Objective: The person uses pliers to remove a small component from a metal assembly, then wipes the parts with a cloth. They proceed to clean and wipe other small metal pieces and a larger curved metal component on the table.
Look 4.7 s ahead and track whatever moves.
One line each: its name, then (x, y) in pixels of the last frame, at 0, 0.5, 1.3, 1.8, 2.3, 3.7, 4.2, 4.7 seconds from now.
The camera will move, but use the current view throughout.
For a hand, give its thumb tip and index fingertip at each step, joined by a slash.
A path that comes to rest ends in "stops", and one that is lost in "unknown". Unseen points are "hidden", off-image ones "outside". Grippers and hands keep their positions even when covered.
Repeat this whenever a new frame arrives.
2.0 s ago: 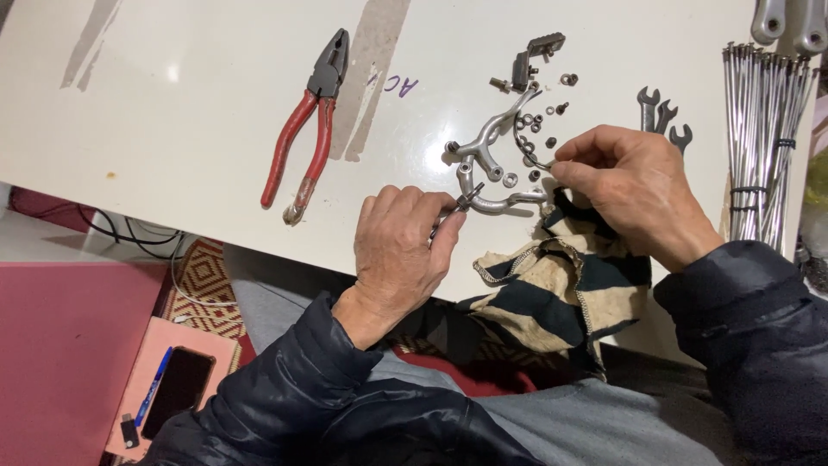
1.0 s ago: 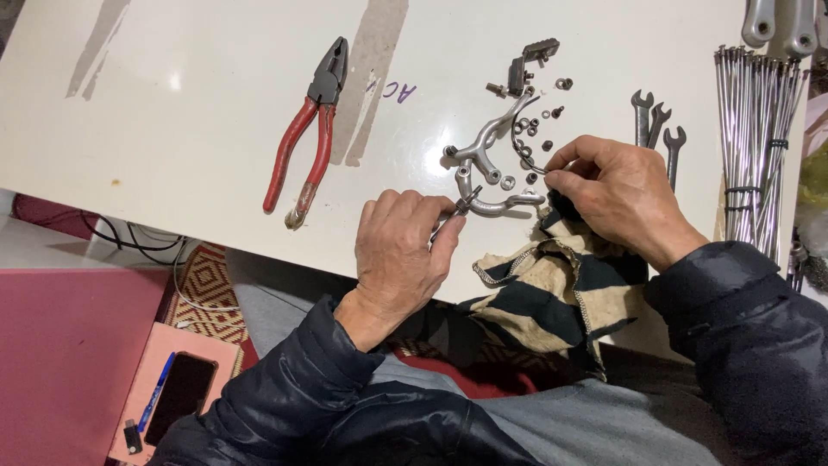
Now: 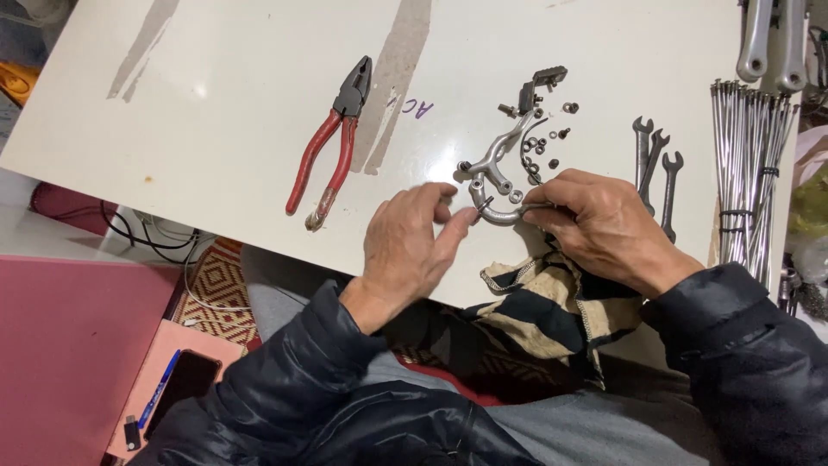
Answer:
Y-shaped silver brake arm: (492, 159) (495, 161) (545, 178) (578, 202) (640, 200) (587, 228) (581, 224) (568, 229)
black and beige striped cloth: (561, 300) (561, 300) (561, 300) (638, 252) (630, 287) (616, 286) (603, 293) (611, 286)
C-shaped silver brake arm with bolt: (485, 211) (494, 215) (508, 202) stops
left hand: (470, 212)/(455, 194) (474, 170)/(465, 159) (519, 220)/(525, 197) (548, 248)/(556, 225) (610, 286)/(613, 267) (594, 287)/(591, 284) (579, 278)/(572, 281) (568, 274)/(568, 267)
right hand: (534, 217)/(529, 209) (539, 210)/(528, 207) (599, 296)/(618, 271) (761, 250)/(750, 222) (646, 273)/(650, 234) (618, 277)/(617, 251) (616, 283)/(602, 253) (641, 272)/(640, 260)

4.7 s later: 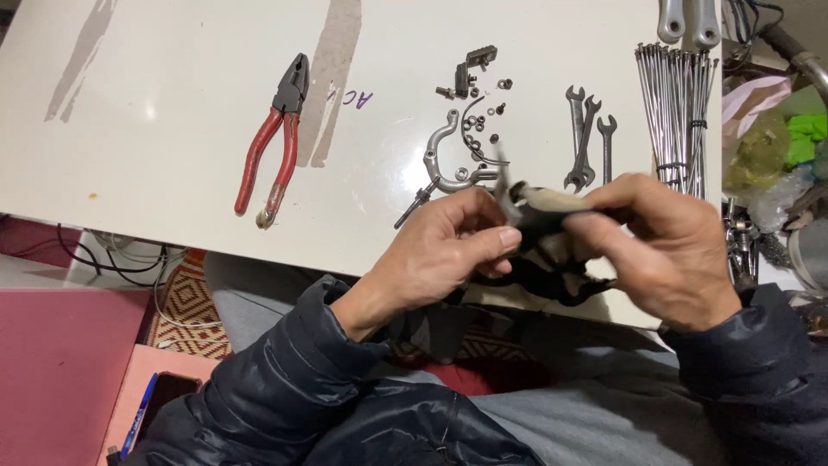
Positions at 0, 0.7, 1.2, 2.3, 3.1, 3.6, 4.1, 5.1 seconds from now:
Y-shaped silver brake arm: (505, 197) (517, 216) (521, 214) (508, 208) (526, 221) (495, 191) (522, 210) (529, 204)
black and beige striped cloth: (550, 246) (547, 232) (537, 230) (539, 240) (576, 241) (563, 223) (555, 235) (558, 251)
left hand: (510, 241)/(512, 235) (514, 230)/(513, 225) (502, 229)/(513, 213) (505, 227)/(498, 226) (530, 253)/(535, 231) (504, 221)/(506, 202) (517, 226)/(521, 226) (530, 230)/(516, 233)
right hand: (579, 230)/(576, 218) (567, 204)/(571, 188) (549, 210)/(544, 187) (557, 190)/(554, 166) (654, 175)/(624, 131) (668, 203)/(631, 185) (572, 218)/(546, 199) (563, 198)/(559, 206)

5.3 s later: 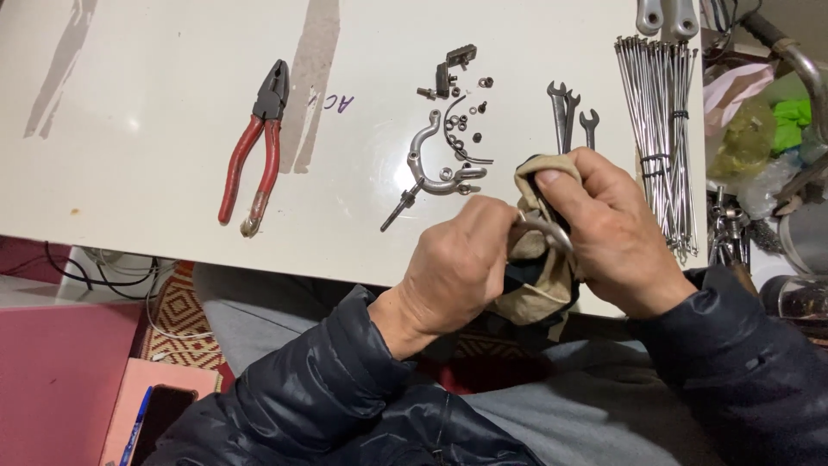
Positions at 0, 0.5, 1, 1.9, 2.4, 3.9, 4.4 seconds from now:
Y-shaped silver brake arm: (540, 227) (535, 224) (528, 205) (481, 190) (487, 198) (504, 218) (516, 219)
black and beige striped cloth: (538, 256) (535, 259) (530, 257) (534, 264) (531, 267) stops
left hand: (506, 227)/(512, 223) (505, 225)/(512, 222) (506, 223)/(499, 223) (493, 200)/(496, 227) (499, 212)/(498, 239) (515, 272)/(514, 200) (487, 243)/(506, 237)
right hand: (545, 179)/(531, 190) (543, 181)/(527, 193) (542, 175)/(529, 188) (543, 232)/(532, 225) (529, 246)/(542, 239) (544, 245)/(534, 224) (538, 251)/(534, 241)

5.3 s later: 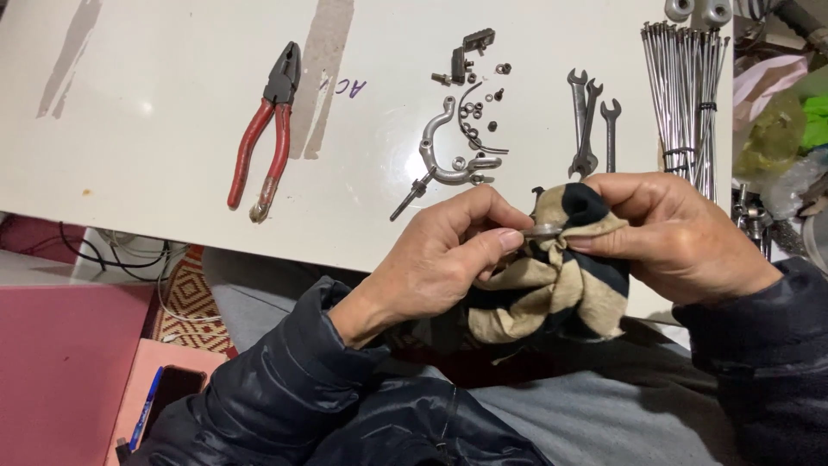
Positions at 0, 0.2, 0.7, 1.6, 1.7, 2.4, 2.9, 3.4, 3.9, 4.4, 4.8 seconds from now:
Y-shaped silver brake arm: (541, 230) (543, 225) (538, 241) (521, 218) (521, 214) (536, 210) (540, 226) (546, 229) (545, 221) (510, 194) (520, 191)
black and beige striped cloth: (554, 274) (556, 274) (556, 272) (547, 258) (546, 256) (559, 239) (565, 243) (567, 240) (564, 234) (575, 225) (559, 233)
left hand: (510, 241)/(525, 236) (513, 242)/(527, 239) (506, 243)/(527, 241) (495, 230)/(513, 224) (493, 225)/(507, 217) (506, 227)/(517, 214) (501, 243)/(523, 219) (497, 254)/(527, 228) (515, 242)/(526, 223) (495, 218)/(503, 205) (505, 219)/(510, 209)
right hand: (582, 245)/(552, 222) (571, 250)/(556, 234) (582, 246)/(550, 217) (557, 229)/(540, 209) (556, 211)/(539, 200) (568, 206)/(558, 169) (581, 215)/(573, 187) (590, 219)/(592, 190) (580, 212)/(583, 195) (626, 174)/(622, 155) (567, 209)/(563, 168)

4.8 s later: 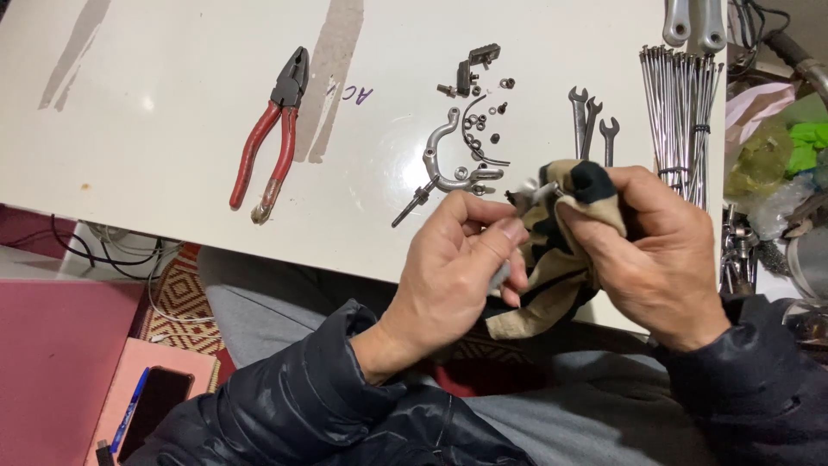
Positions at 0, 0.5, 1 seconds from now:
Y-shaped silver brake arm: (527, 203) (544, 233) (527, 216)
left hand: (511, 231)/(516, 221) (524, 251)/(531, 218) (515, 239)/(523, 222)
right hand: (571, 223)/(568, 183) (586, 221)/(608, 215) (596, 212)/(591, 192)

